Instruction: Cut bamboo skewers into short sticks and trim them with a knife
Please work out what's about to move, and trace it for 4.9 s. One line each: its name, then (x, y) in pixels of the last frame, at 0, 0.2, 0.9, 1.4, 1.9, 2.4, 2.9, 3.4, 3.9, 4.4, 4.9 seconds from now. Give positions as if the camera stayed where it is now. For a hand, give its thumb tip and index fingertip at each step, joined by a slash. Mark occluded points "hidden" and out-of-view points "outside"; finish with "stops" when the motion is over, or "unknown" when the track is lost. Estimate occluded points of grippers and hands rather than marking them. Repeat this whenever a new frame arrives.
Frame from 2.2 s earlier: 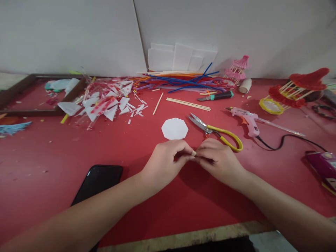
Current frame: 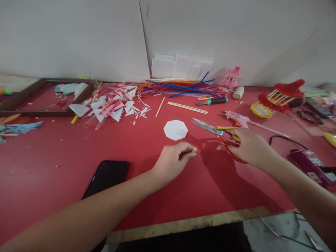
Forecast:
scissors with red and yellow handles: (219, 133) (221, 134) (226, 139) (229, 154) (227, 154) (226, 153) (224, 152) (220, 151) (221, 157) (233, 123) (217, 130)
bunch of short bamboo sticks: (194, 150) (194, 150) (194, 150) (194, 150) (191, 150) (191, 150) (191, 150) (192, 148) (191, 161) (186, 150) (180, 148)
single short bamboo stick: hidden hidden hidden hidden hidden hidden hidden hidden hidden (208, 106) (192, 118)
left hand: (192, 154)/(195, 154) (192, 153)/(194, 155) (193, 153)/(194, 154) (193, 153)/(194, 156) (190, 154)/(193, 156) (189, 154)/(193, 157) (190, 154)/(193, 158) (193, 151)/(194, 153) (200, 160)/(195, 161) (187, 154)/(187, 155) (185, 143)/(180, 136)
right hand: (222, 143)/(230, 141) (228, 144)/(234, 141) (235, 146)/(245, 150) (232, 165)/(242, 158) (230, 162)/(240, 155) (229, 160)/(239, 155) (227, 159)/(237, 154) (221, 159)/(229, 157) (225, 171)/(244, 174) (230, 131)/(242, 143) (209, 142)/(227, 144)

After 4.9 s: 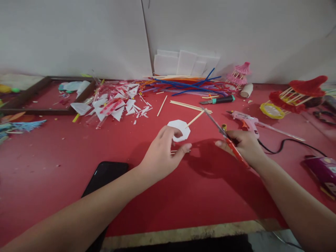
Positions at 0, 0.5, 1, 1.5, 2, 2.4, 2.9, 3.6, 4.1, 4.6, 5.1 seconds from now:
scissors with red and yellow handles: (223, 132) (211, 143) (207, 149) (208, 152) (208, 151) (208, 151) (207, 152) (207, 150) (207, 151) stops
single short bamboo stick: (195, 118) (179, 137) (189, 146) (191, 148) (191, 147) (192, 144) (192, 145) (190, 144) (193, 147) stops
left hand: (187, 146)/(182, 137) (186, 139)/(181, 140) (188, 152)/(188, 150) (187, 155)/(188, 152) (188, 151)/(196, 156) (187, 148)/(190, 152) (187, 150)/(191, 155) (187, 148)/(189, 154) (188, 151)/(192, 158) (185, 153)/(193, 157) (187, 154)/(192, 158)
right hand: (214, 145)/(233, 147) (209, 152)/(222, 151) (204, 162)/(209, 151) (214, 161)/(219, 158) (211, 161)/(219, 157) (210, 161)/(218, 157) (206, 162)/(216, 158) (207, 159)/(216, 156) (203, 162)/(214, 156) (207, 161)/(217, 157) (206, 163)/(217, 158)

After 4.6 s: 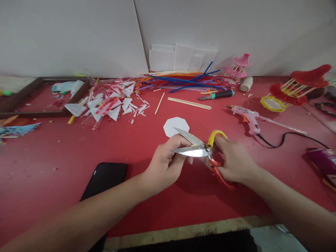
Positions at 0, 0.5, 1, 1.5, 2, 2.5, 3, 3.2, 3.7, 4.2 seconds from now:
left hand: (184, 152)/(192, 156) (186, 153)/(191, 157) (186, 155)/(190, 159) (187, 151)/(192, 153) (186, 153)/(194, 152) (186, 153)/(195, 155) (185, 149)/(193, 149) (184, 150)/(194, 152) stops

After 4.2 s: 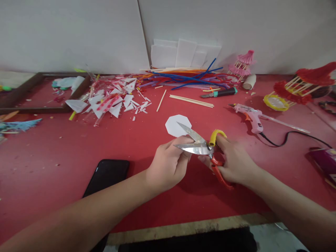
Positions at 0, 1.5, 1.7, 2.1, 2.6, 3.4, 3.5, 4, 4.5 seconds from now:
single short bamboo stick: (195, 143) (193, 142) (193, 145) (193, 139) (191, 137) (194, 145) (195, 150) (197, 141) (198, 147)
left hand: (188, 148)/(196, 152) (187, 149)/(199, 149) (186, 152)/(198, 149) (189, 145)/(192, 161) (188, 140)/(193, 152) (197, 153)/(202, 157) (197, 152)/(205, 160) (197, 145)/(196, 159) (202, 155)/(196, 164)
right hand: (204, 159)/(218, 153) (204, 158)/(219, 154) (202, 160)/(214, 153) (201, 160)/(209, 150) (210, 156)/(215, 152) (205, 158)/(210, 151) (207, 160)/(211, 153) (215, 157)/(221, 152) (217, 161)/(218, 155)

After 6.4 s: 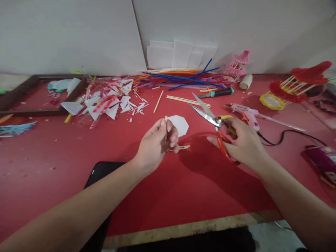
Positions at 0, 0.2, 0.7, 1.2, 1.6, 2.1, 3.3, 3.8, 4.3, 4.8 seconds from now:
scissors with red and yellow handles: (218, 123) (194, 124) (194, 137) (193, 142) (190, 141) (167, 129) (172, 132) (174, 140) stops
single short bamboo stick: (166, 127) (178, 141) (177, 138) (175, 135) (172, 129) hidden hidden hidden hidden hidden
left hand: (168, 118)/(169, 133) (196, 144)/(184, 141) (191, 144)/(181, 149) (195, 146)/(177, 146) (192, 138)/(177, 139) (167, 124)/(162, 129) (165, 118)/(180, 136) (172, 122)/(179, 137) (171, 122)/(179, 136) (173, 124)/(180, 138)
right hand: (212, 139)/(220, 125) (205, 143)/(203, 129) (216, 139)/(218, 127) (205, 147)/(205, 149) (199, 140)/(203, 148) (192, 154)/(196, 151) (202, 141)/(196, 134) (199, 149)/(191, 151) (198, 145)/(192, 138) (195, 145)/(193, 153)

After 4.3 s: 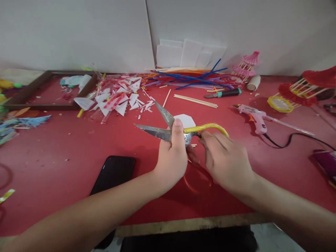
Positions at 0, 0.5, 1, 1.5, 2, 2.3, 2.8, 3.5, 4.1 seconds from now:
scissors with red and yellow handles: (184, 137) (184, 138) (188, 139) (181, 136) (193, 134) (200, 134) (191, 133) (209, 126) (209, 127)
single short bamboo stick: hidden hidden hidden hidden (170, 128) (180, 136) (177, 131) (173, 124) hidden
left hand: (181, 119)/(188, 133) (184, 121)/(190, 136) (190, 121)/(192, 137) (184, 119)/(186, 136) (187, 126)/(177, 131) (204, 137)/(187, 135) (196, 130)/(185, 131) (191, 131)/(178, 130) (189, 139)/(184, 129)
right hand: (207, 143)/(200, 136) (203, 143)/(201, 151) (206, 144)/(207, 154) (205, 145)/(203, 130) unknown

